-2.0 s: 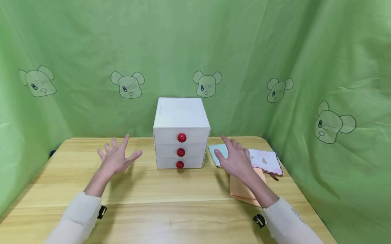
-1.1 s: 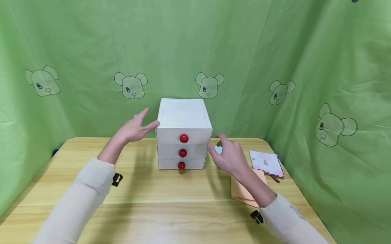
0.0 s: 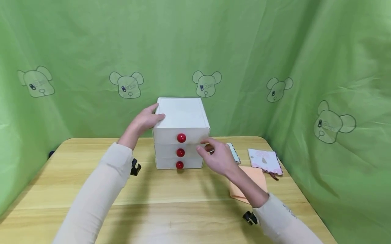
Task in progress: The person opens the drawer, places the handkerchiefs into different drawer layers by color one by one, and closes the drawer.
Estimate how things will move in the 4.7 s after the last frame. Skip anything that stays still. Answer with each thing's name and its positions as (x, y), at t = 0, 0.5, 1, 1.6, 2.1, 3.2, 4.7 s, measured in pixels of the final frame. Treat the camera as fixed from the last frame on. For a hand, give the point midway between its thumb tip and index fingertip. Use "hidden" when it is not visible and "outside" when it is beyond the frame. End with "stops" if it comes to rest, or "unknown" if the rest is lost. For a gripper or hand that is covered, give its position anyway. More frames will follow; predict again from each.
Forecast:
white drawer with red knob: (181, 136) (181, 136) (181, 136) (181, 136) (181, 136) (181, 138) (181, 153)
right hand: (207, 145) (201, 145) (198, 143) (192, 138) (190, 136) (190, 140) (190, 165)

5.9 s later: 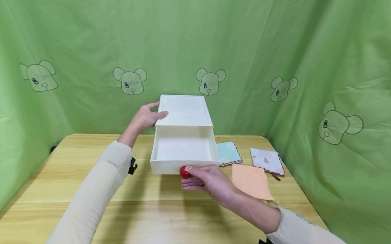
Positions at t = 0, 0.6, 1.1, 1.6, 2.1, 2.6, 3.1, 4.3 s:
right hand: (193, 171) (193, 171) (201, 175) (223, 155) (243, 136) (259, 140) (272, 157) (271, 175)

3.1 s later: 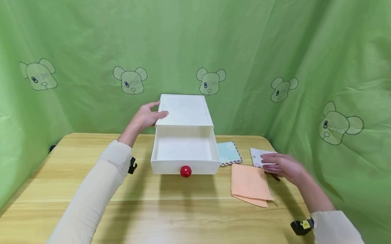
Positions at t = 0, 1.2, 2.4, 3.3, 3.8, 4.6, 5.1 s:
right hand: (272, 157) (271, 175) (271, 177) (272, 175) (271, 173) (270, 174) (269, 170)

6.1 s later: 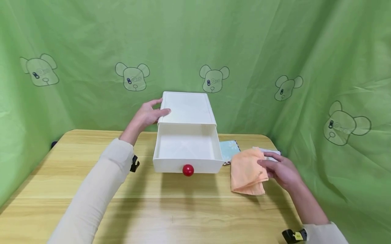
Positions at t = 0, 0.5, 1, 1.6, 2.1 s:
right hand: (267, 156) (265, 147) (264, 137) (266, 125) (265, 112)

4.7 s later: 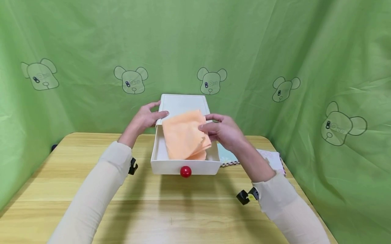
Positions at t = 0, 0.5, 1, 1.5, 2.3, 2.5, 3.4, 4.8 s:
right hand: (209, 125) (208, 131) (209, 132) (212, 136) (209, 137) (211, 135) (208, 133) (213, 133)

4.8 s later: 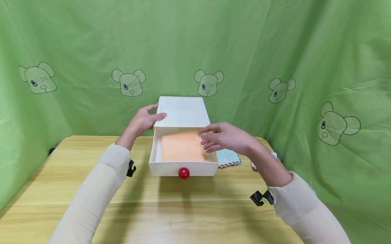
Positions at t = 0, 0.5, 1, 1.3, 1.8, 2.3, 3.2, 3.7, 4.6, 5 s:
white drawer with red knob: (184, 164) (184, 164) (184, 164) (184, 164) (184, 164) (184, 164) (184, 162) (183, 148) (183, 136) (183, 135)
right hand: (211, 134) (211, 136) (208, 146) (207, 152) (202, 177) (199, 183) (193, 171) (191, 155) (191, 138) (192, 136)

